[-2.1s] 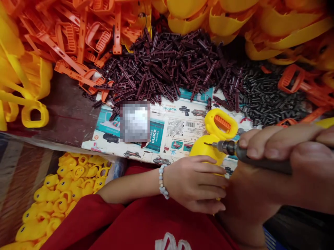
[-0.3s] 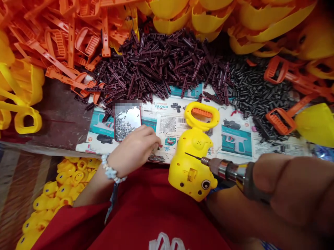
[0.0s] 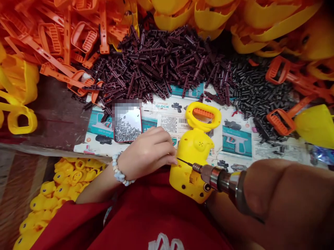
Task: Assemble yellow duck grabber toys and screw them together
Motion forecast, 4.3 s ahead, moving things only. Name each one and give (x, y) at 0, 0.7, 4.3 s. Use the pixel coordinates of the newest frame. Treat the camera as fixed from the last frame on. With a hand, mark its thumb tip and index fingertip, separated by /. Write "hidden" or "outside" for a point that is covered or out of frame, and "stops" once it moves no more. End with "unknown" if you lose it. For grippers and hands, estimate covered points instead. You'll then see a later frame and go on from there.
gray electric screwdriver: hidden outside (315, 83)
assembled yellow duck grabber: (194, 156) (196, 144) (193, 145)
left hand: (181, 160)/(173, 157) (221, 218)/(215, 185) (221, 204)/(221, 187)

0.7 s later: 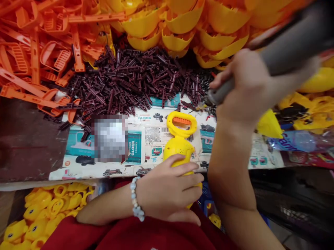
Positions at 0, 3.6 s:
gray electric screwdriver: (271, 59) (249, 101)
left hand: (205, 222)/(198, 191) (205, 208)/(204, 190)
right hand: (237, 54)/(247, 53) (238, 84)/(268, 68)

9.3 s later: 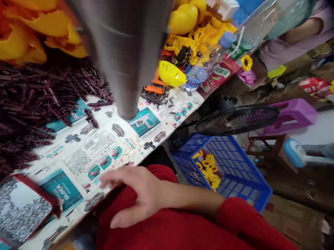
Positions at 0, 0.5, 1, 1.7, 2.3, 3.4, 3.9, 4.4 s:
yellow duck half shell: hidden (78, 180) (105, 170) (105, 168) (104, 166) (104, 167) (97, 169) (84, 176)
dark maroon plastic pin: hidden hidden (69, 125) (76, 156) (84, 152) (80, 155) hidden hidden
dark maroon plastic pin: hidden hidden hidden hidden (45, 142) (66, 156) hidden hidden
right hand: (100, 235)/(96, 185) (86, 154)/(81, 149) (65, 136)/(65, 134) (62, 158)/(62, 155) (47, 140)/(46, 134) (72, 156)/(69, 155) (46, 168)/(59, 166) (32, 180)/(60, 168)

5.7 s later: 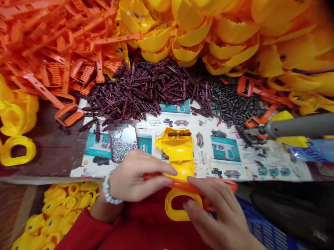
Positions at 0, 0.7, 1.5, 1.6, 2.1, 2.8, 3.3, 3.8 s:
yellow duck half shell: (180, 163) (179, 171) (186, 174) (187, 174) (188, 186) (185, 179) (188, 177) (188, 179)
dark maroon plastic pin: (173, 134) (175, 140) (177, 146) (177, 146) (184, 167) (172, 151) (173, 150) hidden
dark maroon plastic pin: (184, 134) (186, 134) (185, 142) (185, 141) (196, 163) (181, 147) stops
orange trigger lever: (190, 186) (208, 192) (190, 184) (191, 184) (189, 190) (190, 194) (193, 191) (196, 191)
small black spring: hidden hidden hidden hidden hidden (218, 115) (195, 155) (184, 164)
left hand: (169, 180)/(174, 180) (170, 140)/(181, 131) (184, 147)/(181, 139) (184, 147)/(181, 140) (190, 163)/(189, 155) (178, 149)/(176, 145) stops
right hand: (200, 209)/(185, 208) (200, 179)/(190, 159) (197, 188)/(191, 188) (198, 187)/(193, 188) (192, 205)/(192, 208) (219, 118)/(212, 115) (201, 152)/(200, 152) (184, 163)/(187, 167)

